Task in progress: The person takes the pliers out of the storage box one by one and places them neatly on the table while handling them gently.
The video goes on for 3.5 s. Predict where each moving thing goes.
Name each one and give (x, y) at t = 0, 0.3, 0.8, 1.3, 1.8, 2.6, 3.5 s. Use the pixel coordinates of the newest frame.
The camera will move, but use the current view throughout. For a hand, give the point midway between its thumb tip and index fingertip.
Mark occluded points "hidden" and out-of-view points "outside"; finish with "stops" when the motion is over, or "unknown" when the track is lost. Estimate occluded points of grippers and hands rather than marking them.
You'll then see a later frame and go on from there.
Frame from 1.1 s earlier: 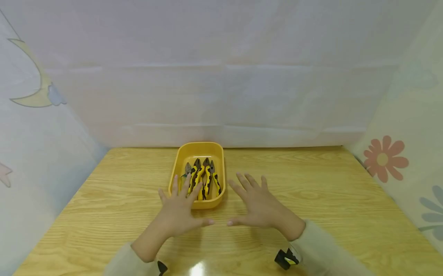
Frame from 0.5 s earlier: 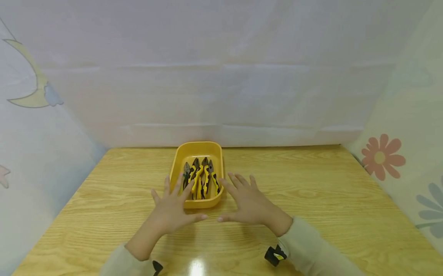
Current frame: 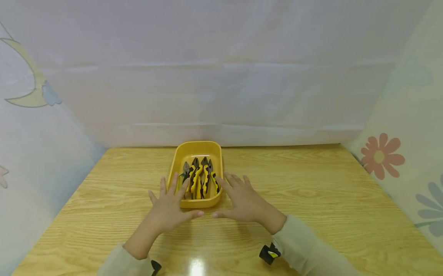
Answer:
left hand: (199, 195) (198, 193) (195, 192) (193, 191) (190, 191) unknown
right hand: (218, 195) (215, 193) (213, 191) (211, 189) (211, 186) (206, 180) (202, 191)

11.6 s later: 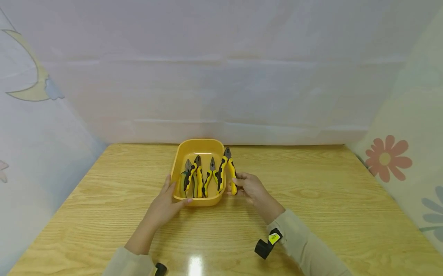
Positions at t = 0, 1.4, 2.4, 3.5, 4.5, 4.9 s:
large yellow and black pliers: (227, 166) (237, 170) stops
right hand: (236, 178) (246, 182) (244, 182) stops

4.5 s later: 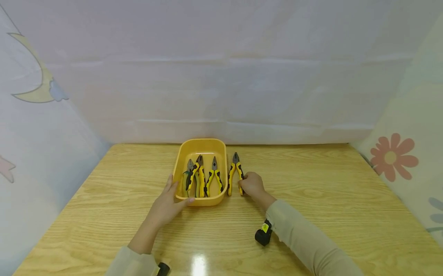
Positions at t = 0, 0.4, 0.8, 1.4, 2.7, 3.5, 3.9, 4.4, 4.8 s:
right hand: (246, 184) (245, 184) (246, 185) (245, 185) (238, 179) (231, 176) (228, 176) (222, 176) (217, 176)

